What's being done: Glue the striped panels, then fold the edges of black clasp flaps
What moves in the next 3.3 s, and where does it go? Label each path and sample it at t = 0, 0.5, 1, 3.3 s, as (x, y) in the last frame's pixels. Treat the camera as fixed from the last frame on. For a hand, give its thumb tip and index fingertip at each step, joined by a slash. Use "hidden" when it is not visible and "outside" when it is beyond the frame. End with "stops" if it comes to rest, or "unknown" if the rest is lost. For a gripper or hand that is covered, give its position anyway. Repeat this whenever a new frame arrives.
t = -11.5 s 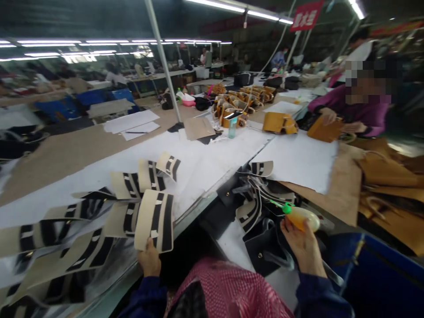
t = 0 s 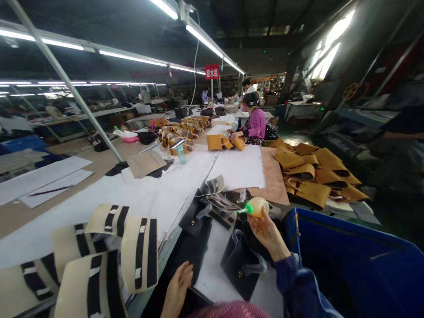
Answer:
glue bottle with green nozzle: (256, 208) (241, 219) (249, 205) (222, 215)
beige panel with black stripes: (225, 204) (201, 222) (202, 228) (199, 238)
right hand: (258, 206)/(254, 206) (248, 223)/(228, 213) (252, 207)/(239, 198) (223, 230)/(231, 212)

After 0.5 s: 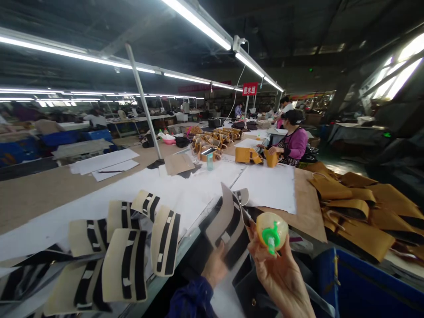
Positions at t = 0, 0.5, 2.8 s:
glue bottle with green nozzle: (272, 232) (281, 222) (253, 222)
beige panel with black stripes: (229, 225) (225, 233) (229, 237)
right hand: (282, 236)/(256, 224) (286, 223)/(270, 213) (254, 236)/(263, 222)

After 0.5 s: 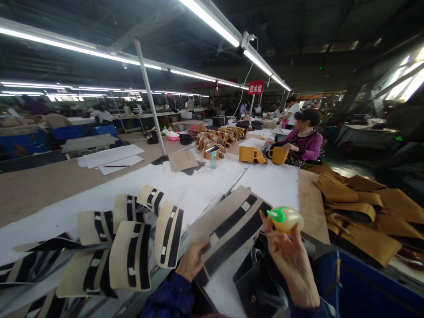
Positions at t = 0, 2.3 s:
glue bottle with green nozzle: (286, 220) (259, 219)
left hand: (211, 237)/(209, 226) (217, 232)/(219, 216)
right hand: (292, 221)/(274, 211) (259, 232)/(268, 219)

